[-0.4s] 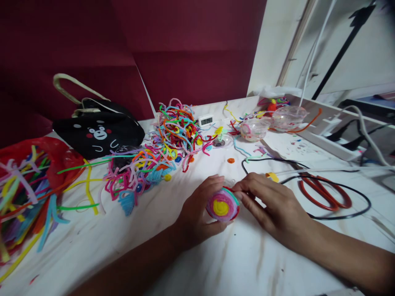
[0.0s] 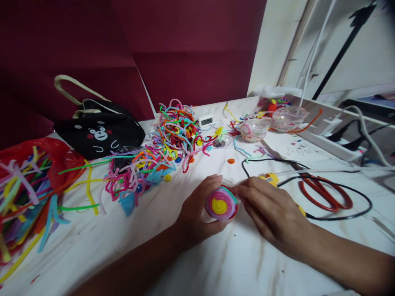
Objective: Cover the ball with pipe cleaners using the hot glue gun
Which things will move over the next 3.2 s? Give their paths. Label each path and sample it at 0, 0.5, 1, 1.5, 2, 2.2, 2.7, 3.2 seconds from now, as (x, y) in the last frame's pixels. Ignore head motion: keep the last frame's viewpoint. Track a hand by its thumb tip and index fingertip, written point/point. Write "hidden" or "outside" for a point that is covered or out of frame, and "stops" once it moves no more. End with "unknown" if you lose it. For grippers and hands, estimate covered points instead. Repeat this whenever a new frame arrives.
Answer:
right hand: (244, 198)/(231, 196) (245, 204)/(229, 196) (238, 200)/(228, 199) (236, 200)/(230, 205) (235, 201)/(231, 207) (235, 201)/(231, 210) (237, 204)/(229, 209) (235, 205)/(225, 207)

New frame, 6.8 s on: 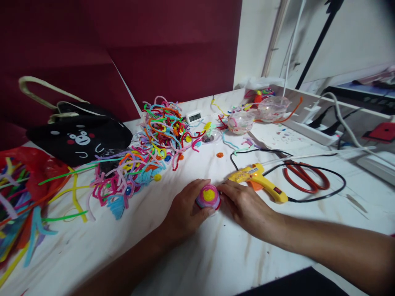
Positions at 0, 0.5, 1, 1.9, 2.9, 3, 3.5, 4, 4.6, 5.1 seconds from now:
right hand: (223, 198)/(215, 201) (241, 183)/(232, 180) (240, 174)/(232, 171) (223, 195)/(213, 197) (223, 196)/(214, 198) (223, 196)/(214, 197) (221, 196)/(214, 199) (222, 195)/(214, 200) stops

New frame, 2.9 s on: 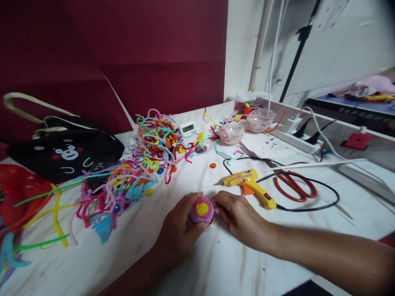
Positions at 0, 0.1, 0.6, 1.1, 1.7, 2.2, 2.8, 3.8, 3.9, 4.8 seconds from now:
right hand: (217, 209)/(208, 212) (217, 210)/(208, 211) (216, 210)/(208, 213) (216, 209)/(208, 215) (217, 210)/(210, 214) (216, 210)/(210, 217) (215, 212)/(208, 215) (192, 151)/(192, 146) (188, 147)/(188, 140) unknown

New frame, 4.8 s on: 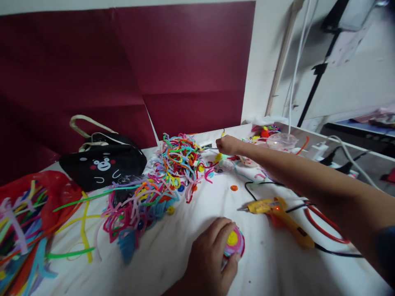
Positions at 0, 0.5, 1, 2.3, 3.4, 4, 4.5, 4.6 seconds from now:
long light blue pipe cleaner: hidden (219, 148) (240, 157) (235, 174) (249, 152) (246, 156) (241, 142) (242, 144)
left hand: (229, 258)/(239, 225) (229, 251)/(237, 226) (229, 248)/(236, 225) (222, 232)/(224, 217) (301, 213)/(276, 228) (291, 212)/(272, 227) (286, 203)/(267, 217) (286, 207)/(269, 220)

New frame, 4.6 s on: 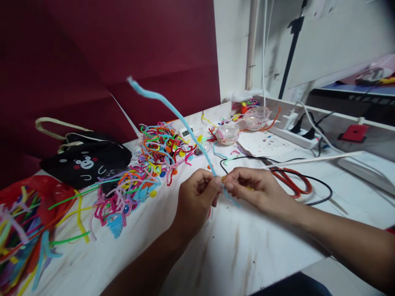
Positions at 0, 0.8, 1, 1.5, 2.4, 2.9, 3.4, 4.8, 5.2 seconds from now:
long light blue pipe cleaner: (187, 126) (200, 133) (194, 144) (159, 148) (193, 145) (190, 146) (176, 144) (200, 155) (203, 186)
left hand: (227, 177)/(215, 190) (228, 183)/(221, 195) (228, 182)/(221, 196) (214, 174)/(207, 190) (230, 182)/(222, 197) (229, 184)/(222, 198) (217, 169)/(205, 186) (225, 175)/(213, 192) (197, 157)/(195, 169)
right hand: (219, 191)/(226, 192) (230, 190)/(234, 199) (230, 189)/(233, 194) (228, 184)/(235, 187) (228, 194)/(236, 199) (227, 198)/(237, 199) (227, 196)/(235, 198) (213, 200)/(232, 208) (220, 234)/(238, 230)

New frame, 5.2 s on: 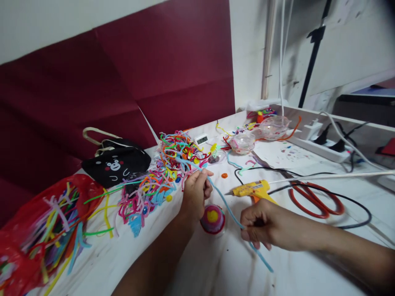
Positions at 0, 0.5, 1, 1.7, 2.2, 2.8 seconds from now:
long light blue pipe cleaner: (219, 194) (219, 192) (234, 191) (228, 186) (220, 179) (208, 179)
left hand: (214, 166)/(211, 176) (199, 158)/(197, 167) (200, 160)/(194, 167) (189, 157)/(184, 166) (182, 153)/(180, 164) (173, 150)/(172, 161)
right hand: (236, 246)/(255, 244) (259, 244)/(276, 245) (275, 228)/(289, 235) (269, 211)/(286, 222) (275, 200)/(275, 207) (258, 215)/(257, 222)

